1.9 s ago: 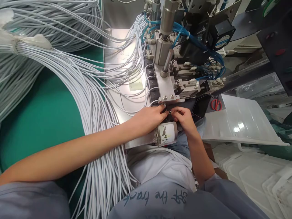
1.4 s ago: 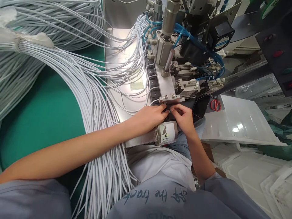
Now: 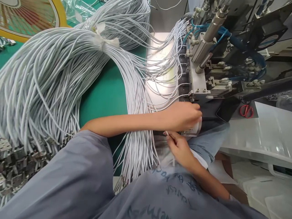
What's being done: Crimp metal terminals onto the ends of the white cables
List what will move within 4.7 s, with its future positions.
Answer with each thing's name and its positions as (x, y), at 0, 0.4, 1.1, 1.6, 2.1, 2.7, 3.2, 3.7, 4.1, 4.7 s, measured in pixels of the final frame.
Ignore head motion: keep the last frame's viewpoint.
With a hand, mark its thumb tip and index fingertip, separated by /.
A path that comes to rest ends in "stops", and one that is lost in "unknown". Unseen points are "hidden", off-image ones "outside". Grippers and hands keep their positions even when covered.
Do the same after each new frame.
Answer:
white cable: (166, 133) (213, 132) (214, 120) (212, 119) (207, 119) (204, 116) (206, 114) (205, 110) (205, 112) (196, 104)
left hand: (196, 117)/(194, 119) (205, 129)/(208, 122) (208, 122)/(208, 127) (204, 120)/(208, 124) (204, 122)/(200, 125) (197, 117)/(197, 121) (202, 119)/(198, 122) (203, 115)/(200, 119) (201, 116)/(200, 119) (187, 107)/(188, 109)
right hand: (167, 136)/(162, 135) (202, 130)/(205, 132) (211, 123)/(208, 120) (212, 121)/(208, 120) (208, 120)/(202, 120) (205, 115)/(202, 120) (207, 115)/(207, 110) (210, 110)/(208, 113) (208, 111)/(206, 113) (197, 105)/(196, 107)

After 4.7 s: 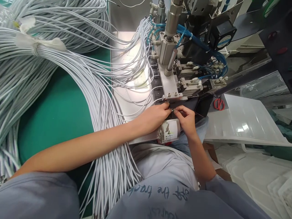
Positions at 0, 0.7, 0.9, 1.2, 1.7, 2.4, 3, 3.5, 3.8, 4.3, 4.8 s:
white cable: (172, 110) (172, 109) (172, 109) (172, 110) (172, 109) (166, 110) (162, 102) (156, 100) stops
white cable: hidden hidden hidden hidden hidden hidden (135, 156) (187, 137) (187, 126) (183, 126) (181, 124)
left hand: (164, 114)/(166, 116) (166, 115)/(168, 114) (166, 115)/(168, 114) (165, 115)/(168, 114) (165, 114)/(167, 114) (153, 114)/(154, 118) (152, 110)/(155, 113) (184, 140)/(187, 130) (182, 130)/(182, 133) (180, 128)/(181, 132) (177, 126)/(174, 132)
right hand: (174, 111)/(174, 113) (174, 111)/(174, 112) (175, 112)/(174, 113) (174, 111)/(174, 111) (173, 107)/(174, 109) (183, 107)/(183, 113) (132, 157)/(134, 159) (179, 137)/(180, 137) (194, 125)/(189, 124) (184, 126)/(181, 127) (182, 125)/(179, 129)

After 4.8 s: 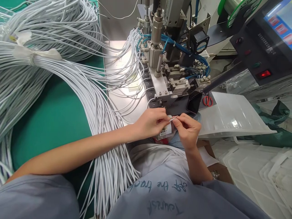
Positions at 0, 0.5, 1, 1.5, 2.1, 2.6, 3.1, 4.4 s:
white cable: (172, 119) (170, 116) (164, 108) (164, 109) (164, 109) (160, 109) (156, 105) (149, 101)
left hand: (169, 120)/(167, 126) (167, 118)/(170, 120) (157, 112)/(160, 113) (158, 113)/(161, 111) (156, 114)/(160, 111) (149, 114)/(150, 118) (148, 110)/(150, 112) (179, 140)/(176, 138)
right hand: (173, 119)/(171, 123) (173, 113)/(169, 116) (168, 107)/(166, 109) (166, 108)/(166, 110) (164, 106)/(166, 109) (168, 104)/(168, 110) (176, 111)/(174, 116) (157, 140)/(159, 143)

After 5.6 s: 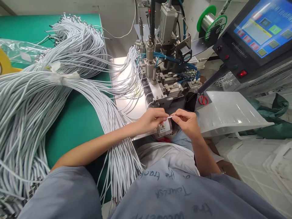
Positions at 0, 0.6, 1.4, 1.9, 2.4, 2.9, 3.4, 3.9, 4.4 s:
white cable: (170, 117) (168, 114) (163, 109) (163, 109) (163, 109) (162, 109) (156, 108) (147, 106) (147, 106)
bunch of white cable ends: (130, 62) (130, 62) (130, 62) (130, 62) (130, 62) (130, 62) (130, 62) (127, 72) (129, 73)
left hand: (167, 119)/(170, 123) (163, 117)/(164, 121) (157, 113)/(159, 113) (153, 115)/(161, 111) (154, 114)/(161, 110) (154, 114)/(159, 112) (147, 113)/(149, 115) (116, 93)/(121, 82) (118, 95)/(125, 78)
right hand: (171, 116)/(171, 120) (170, 113)/(169, 119) (166, 109)/(166, 111) (164, 108)/(165, 111) (164, 108)/(165, 110) (163, 106)/(165, 111) (173, 105)/(173, 110) (157, 118)/(156, 120) (156, 118)/(156, 121)

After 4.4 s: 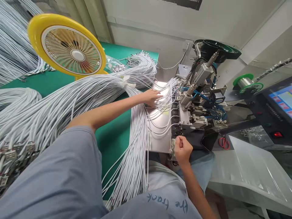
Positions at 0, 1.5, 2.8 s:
bunch of white cable ends: (166, 94) hidden (156, 73)

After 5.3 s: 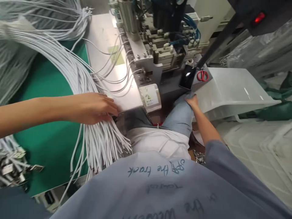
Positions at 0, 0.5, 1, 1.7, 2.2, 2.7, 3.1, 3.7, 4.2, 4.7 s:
white cable: (112, 116) (140, 114) (136, 104) (144, 75) (143, 79) (143, 80) (143, 81) (142, 79) (148, 78) (148, 80)
left hand: (114, 118)/(112, 121) (142, 114)/(134, 116) (147, 98)/(144, 104) (146, 80)/(147, 83) (144, 81)/(144, 86) (144, 82)/(142, 87) (142, 82)/(143, 87) (141, 81)/(141, 86) (142, 80)/(142, 87) (139, 85)/(142, 88)

